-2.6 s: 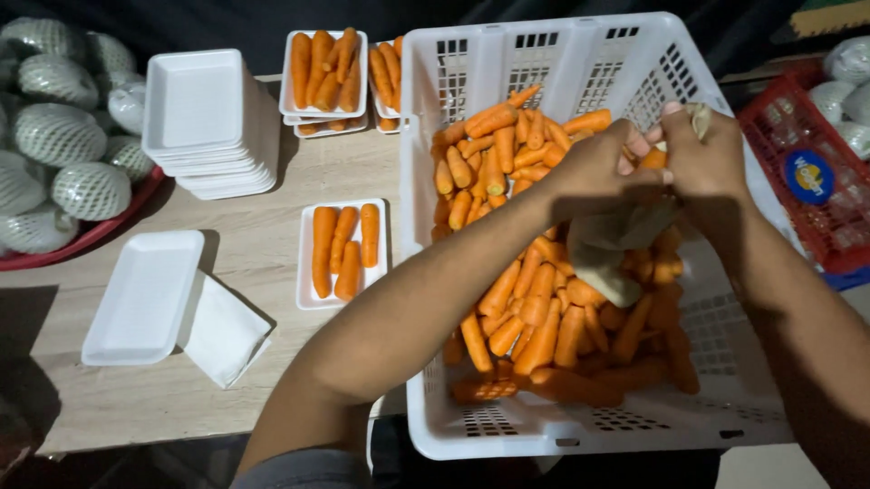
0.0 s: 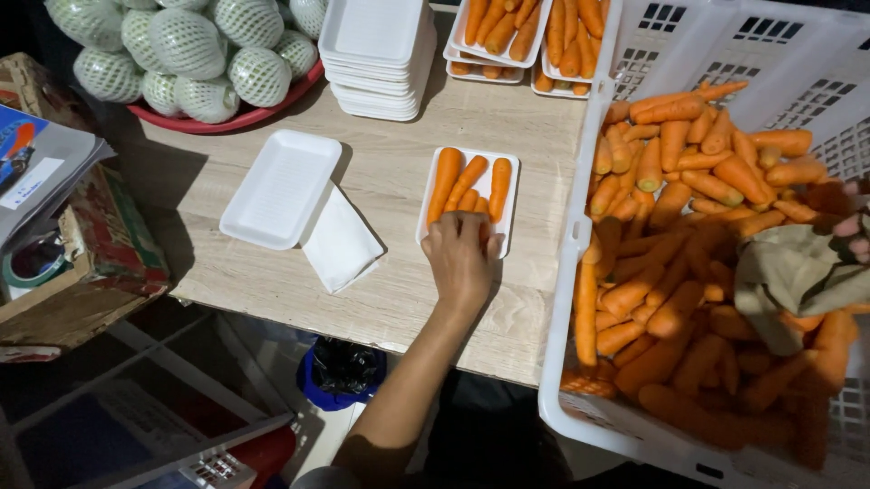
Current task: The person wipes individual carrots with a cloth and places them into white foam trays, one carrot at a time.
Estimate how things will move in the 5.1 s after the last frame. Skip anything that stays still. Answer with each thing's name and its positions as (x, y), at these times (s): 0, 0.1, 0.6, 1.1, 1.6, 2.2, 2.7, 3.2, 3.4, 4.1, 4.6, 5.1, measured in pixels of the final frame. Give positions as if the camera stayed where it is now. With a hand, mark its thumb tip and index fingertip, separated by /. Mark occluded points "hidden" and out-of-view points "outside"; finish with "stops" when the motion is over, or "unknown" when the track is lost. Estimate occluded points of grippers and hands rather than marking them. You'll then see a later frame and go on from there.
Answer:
beige cloth: hidden hidden hidden (789, 282) (791, 282) (786, 284) (787, 284) (783, 287) (784, 285) (795, 283) (806, 274) (808, 288)
short orange carrot: (481, 213) (482, 212) (478, 185) (479, 190) hidden hidden (475, 210) stops
tapered orange carrot: (741, 179) (741, 179) (741, 179) (741, 179) (741, 179) (741, 179) (741, 179) (741, 179) (741, 179) hidden hidden outside
left hand: (498, 241)/(484, 224) (498, 239)/(484, 224) (491, 220)/(481, 196) (482, 198)/(478, 184) (481, 136)/(482, 132) (482, 185)/(485, 169) (481, 220)/(477, 202) (477, 195)/(478, 179) (606, 149)/(588, 139) (714, 193)/(760, 155) (778, 219)/(771, 158) outside

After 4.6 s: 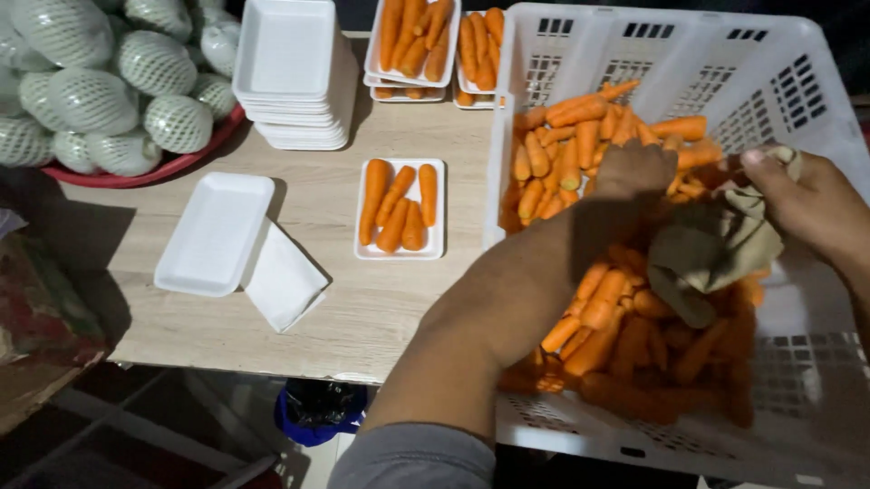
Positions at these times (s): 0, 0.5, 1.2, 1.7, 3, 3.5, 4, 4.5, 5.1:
tapered orange carrot: hidden (780, 129) (806, 171) hidden (760, 160) (765, 162) (757, 146) (755, 146) (738, 146)
left hand: (685, 196)/(671, 142) (760, 175)/(761, 160) (783, 181)/(843, 145) (746, 175)/(741, 181) (790, 153)/(777, 152) (760, 195)/(753, 171) (730, 157)/(744, 153) (766, 143)/(755, 98) (762, 125)/(731, 158)
right hand: (741, 152)/(731, 176) (778, 133)/(784, 115) (841, 119)/(823, 114) (783, 124)/(766, 111) (809, 106)/(801, 115) (839, 94)/(785, 143) (856, 100)/(778, 118) (835, 101)/(785, 138) (787, 118)/(754, 143)

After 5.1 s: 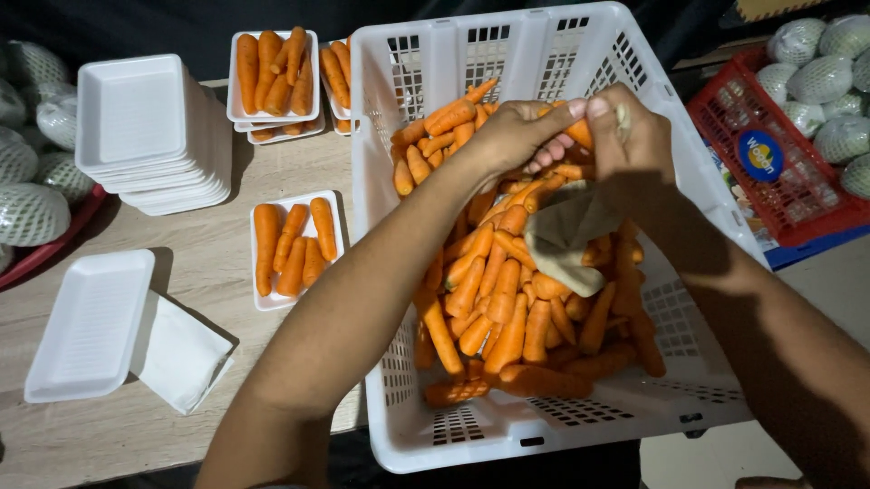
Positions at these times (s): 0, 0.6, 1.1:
left hand: (580, 109)/(570, 142) (588, 115)/(580, 142) (578, 149)/(589, 123)
right hand: (595, 100)/(580, 126) (624, 83)/(618, 130) (608, 86)/(581, 121)

